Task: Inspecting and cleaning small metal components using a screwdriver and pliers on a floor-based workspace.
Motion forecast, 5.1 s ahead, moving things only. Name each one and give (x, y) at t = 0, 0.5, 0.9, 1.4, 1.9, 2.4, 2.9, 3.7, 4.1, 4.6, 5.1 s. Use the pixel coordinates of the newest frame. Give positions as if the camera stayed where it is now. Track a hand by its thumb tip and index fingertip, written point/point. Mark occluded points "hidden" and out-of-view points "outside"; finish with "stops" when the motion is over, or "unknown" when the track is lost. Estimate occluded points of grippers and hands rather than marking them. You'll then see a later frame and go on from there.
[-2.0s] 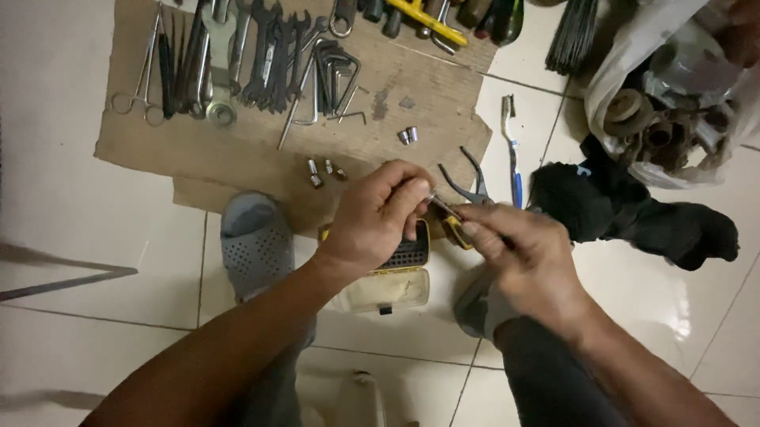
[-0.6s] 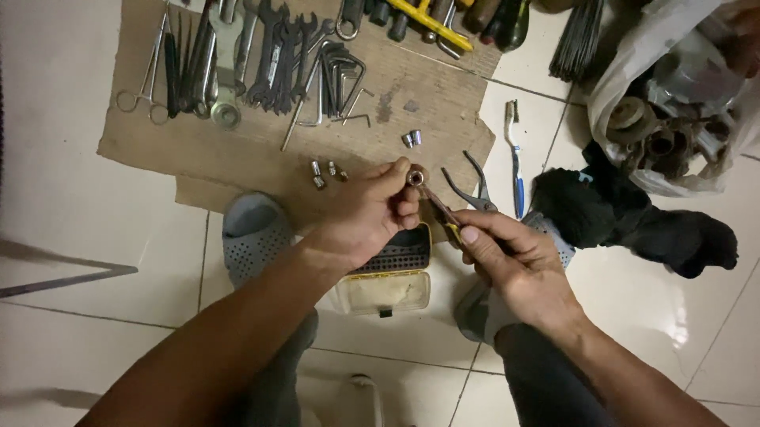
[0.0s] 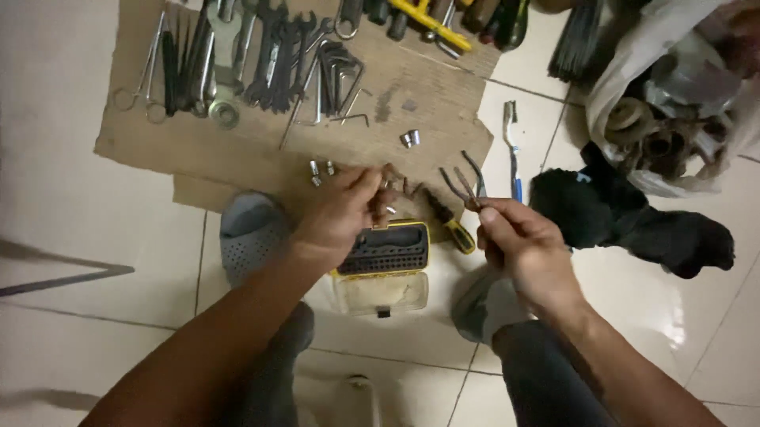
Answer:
amber-handled screwdriver: (481, 209) (480, 170) (461, 165) (434, 161) stops
chrome hex socket: (386, 184) (347, 187) (317, 189) (343, 173) (343, 154) (357, 154) (369, 153) (353, 145) (347, 142) stops
small chrome socket: (349, 173) (349, 173) (349, 173) (360, 170) (371, 166) (382, 163) (379, 156) (374, 146) (369, 145) (365, 145) (362, 143)
wide chrome socket: (317, 181) hidden hidden hidden hidden hidden hidden hidden (322, 175) (337, 163) (330, 171)
left hand: (380, 166)/(393, 172) (329, 177)/(331, 165) (330, 187)/(323, 168) (344, 180)/(338, 150) (346, 164)/(346, 129) (357, 162)/(360, 130) (365, 165)/(369, 139) (356, 155)/(356, 135) (344, 172)/(329, 140) (346, 168)/(340, 160) (337, 176)/(321, 156)
right hand: (490, 213)/(474, 207) (482, 182)/(490, 161) (470, 187)/(476, 161) (409, 188)/(414, 177) (359, 196)/(362, 167) (383, 178)/(389, 165) (389, 166)/(392, 151) (376, 160)/(372, 143) (377, 163)/(377, 134) (369, 153)/(368, 137) (404, 149)/(425, 136)

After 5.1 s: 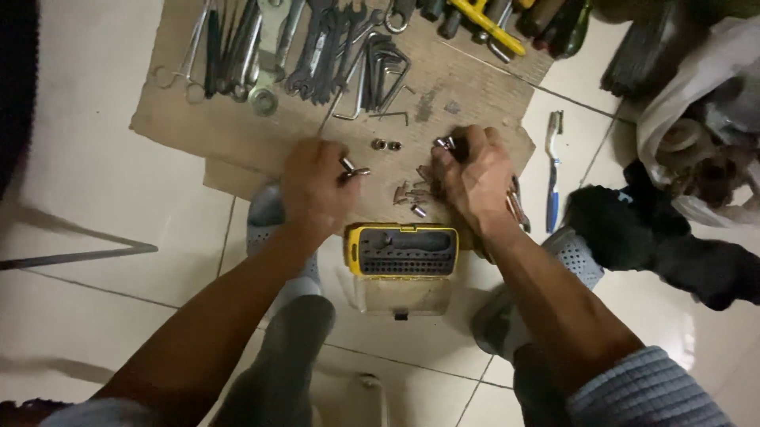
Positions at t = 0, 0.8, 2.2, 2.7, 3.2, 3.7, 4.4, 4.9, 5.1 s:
small chrome socket: (441, 144) (402, 129) stops
small chrome socket: (450, 141) (429, 154) hidden hidden (408, 151) stops
wide chrome socket: (360, 172) (351, 178) hidden hidden (392, 168) (399, 170) hidden hidden hidden
left hand: (361, 176)/(347, 155) (357, 182)/(348, 170) (373, 163)/(376, 153) (379, 171)/(376, 167) (380, 154)/(379, 159) (397, 182)/(396, 165) (388, 178)/(378, 174) (385, 190)/(378, 177) (383, 191)/(377, 176)
right hand: (432, 154)/(455, 142) (426, 165)/(434, 146) (411, 175)/(414, 160) (414, 165)/(415, 150) (406, 161)/(407, 144) (413, 163)/(412, 138) (410, 174)/(398, 158) (412, 166)/(403, 160) (412, 166)/(408, 166)

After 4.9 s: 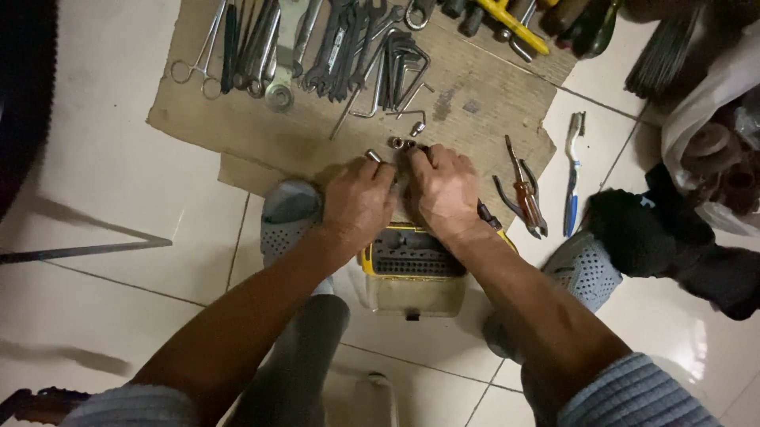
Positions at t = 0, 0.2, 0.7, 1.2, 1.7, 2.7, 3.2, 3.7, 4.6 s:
small chrome socket: (417, 129) (417, 129) (417, 129) (417, 129) (417, 129) (438, 153) (449, 166) (445, 164) (442, 167)
left hand: (394, 189)/(388, 176) (392, 191)/(386, 175) (392, 170)/(390, 159) (379, 175)/(377, 146) (375, 171)/(373, 152) (376, 156)/(387, 152) (383, 144)/(393, 154) (388, 147)/(398, 158) (408, 179)/(406, 146)
right hand: (422, 166)/(414, 160) (422, 166)/(418, 166) (445, 172)/(457, 162) (424, 160)/(433, 140) (411, 166)/(415, 152) (437, 169)/(439, 141) (450, 173)/(454, 155) (443, 173)/(453, 155) (451, 167)/(436, 152)

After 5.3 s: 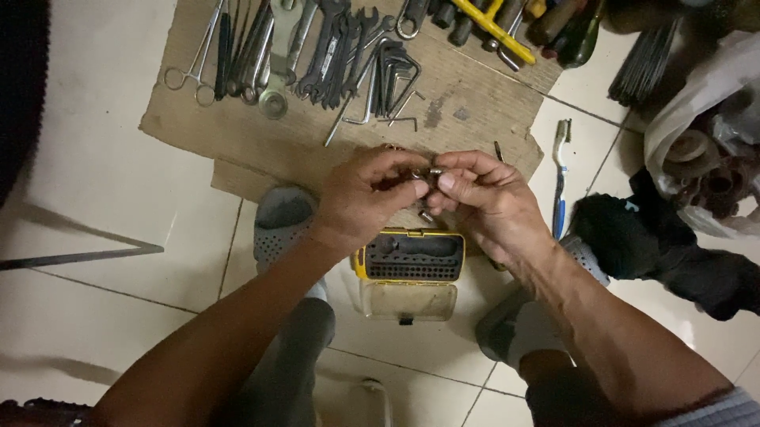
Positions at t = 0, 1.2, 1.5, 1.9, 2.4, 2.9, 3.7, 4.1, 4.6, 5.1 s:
small chrome socket: (436, 172) (435, 172) (437, 170) (442, 167) (444, 168) (446, 174) (441, 172) (453, 169) (448, 162) (457, 171)
wide chrome socket: (417, 176) hidden hidden (414, 175) hidden hidden (406, 176) (395, 172) (384, 167) (384, 167)
small chrome socket: hidden hidden hidden hidden hidden hidden hidden (377, 169) (357, 156) (367, 157)
left hand: (422, 186)/(425, 161) (418, 173)/(428, 164) (425, 174)/(433, 165) (432, 179)/(434, 163) (435, 172)/(441, 156) (444, 178)/(451, 158) (422, 177)/(414, 146) (394, 168)/(380, 155) (361, 162)/(367, 147) (366, 159)/(378, 136)
right hand: (446, 178)/(439, 161) (426, 182)/(430, 159) (433, 180)/(434, 157) (448, 169)/(441, 152) (456, 171)/(438, 169) (459, 173)/(442, 167) (456, 175)/(444, 159) (446, 177)/(448, 165) (445, 173)/(442, 162) (452, 183)/(454, 165)

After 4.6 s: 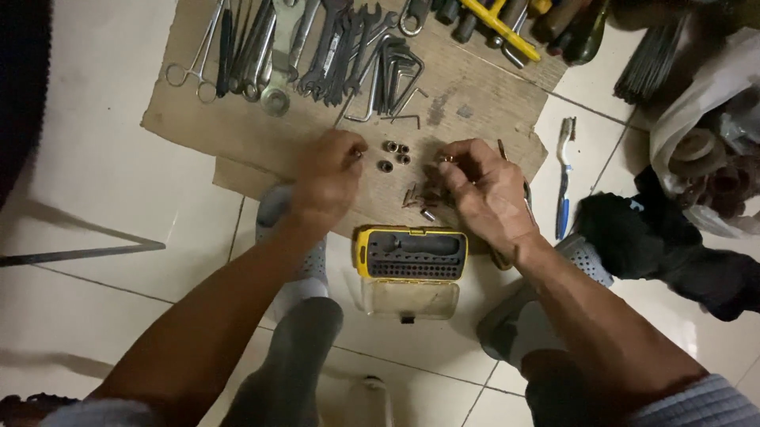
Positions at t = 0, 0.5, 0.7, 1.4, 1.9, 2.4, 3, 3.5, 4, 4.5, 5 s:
small chrome socket: (448, 159) (457, 168) (455, 168) (461, 168) (439, 221) (448, 199) (456, 196) hidden hidden hidden hidden
small chrome socket: hidden (448, 160) (448, 160) (448, 160) (448, 160) (448, 160) (448, 160) (448, 160) (448, 160) (448, 157) (432, 192)
left hand: (360, 159)/(366, 144) (365, 156)/(377, 133) (365, 159)/(376, 134) (363, 158)/(367, 130) (431, 219)/(435, 233) (443, 207)/(442, 193) (453, 208)/(462, 185) (399, 174)/(399, 180) (397, 191)/(401, 197) (395, 206)/(398, 210) (420, 188)/(426, 196)
right hand: (445, 170)/(442, 159) (451, 180)/(454, 162) (451, 181)/(453, 162) (447, 181)/(454, 161) (425, 236)/(433, 214) (451, 204)/(447, 186) (466, 197)/(445, 184) (495, 204)/(495, 192) (451, 197)/(461, 192) (443, 171)/(452, 169) (432, 207)/(446, 208)

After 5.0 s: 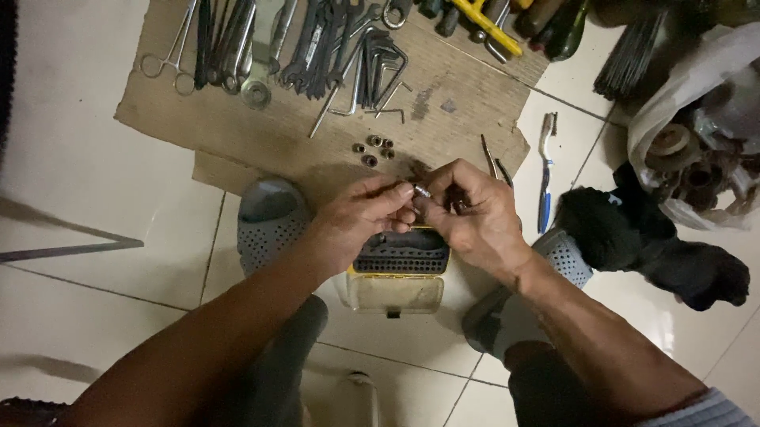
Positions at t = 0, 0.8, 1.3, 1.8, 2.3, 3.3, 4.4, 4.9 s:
left hand: (409, 185)/(415, 193) (404, 178)/(416, 190) (402, 185)/(416, 186) (417, 189)/(420, 189) (417, 184)/(420, 188) (415, 188)/(417, 185) (378, 173)/(372, 168) (379, 145)/(371, 134)
right hand: (422, 204)/(435, 205) (407, 202)/(417, 186) (422, 190)/(424, 172) (440, 181)/(426, 176) (441, 180)/(429, 181) (440, 185)/(429, 175) (426, 204)/(430, 197) (433, 199)/(436, 196)

